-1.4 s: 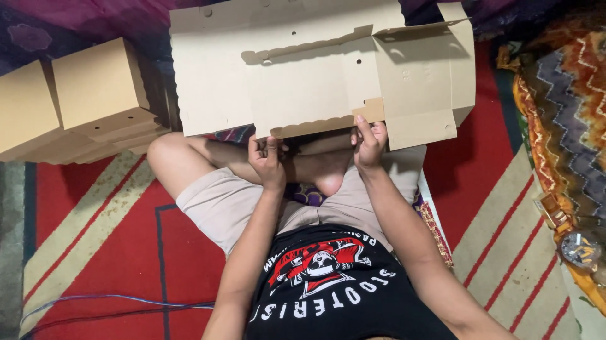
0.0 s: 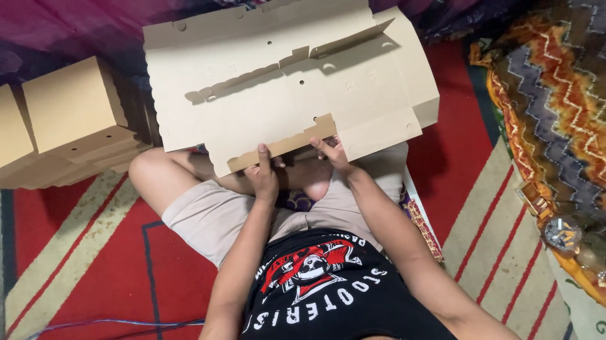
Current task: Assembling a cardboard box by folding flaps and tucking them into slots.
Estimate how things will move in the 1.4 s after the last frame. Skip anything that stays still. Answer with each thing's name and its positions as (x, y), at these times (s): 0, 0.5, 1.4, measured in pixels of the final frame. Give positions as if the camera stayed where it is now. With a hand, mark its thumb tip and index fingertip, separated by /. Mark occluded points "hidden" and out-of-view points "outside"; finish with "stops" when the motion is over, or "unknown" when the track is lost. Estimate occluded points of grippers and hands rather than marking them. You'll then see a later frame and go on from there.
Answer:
unfolded cardboard box blank: (308, 104) (298, 103) (283, 103)
left hand: (260, 144)/(274, 159) (244, 144)/(262, 155) (297, 135)/(303, 151)
right hand: (309, 139)/(311, 135) (331, 145)/(332, 124) (319, 129)/(319, 144)

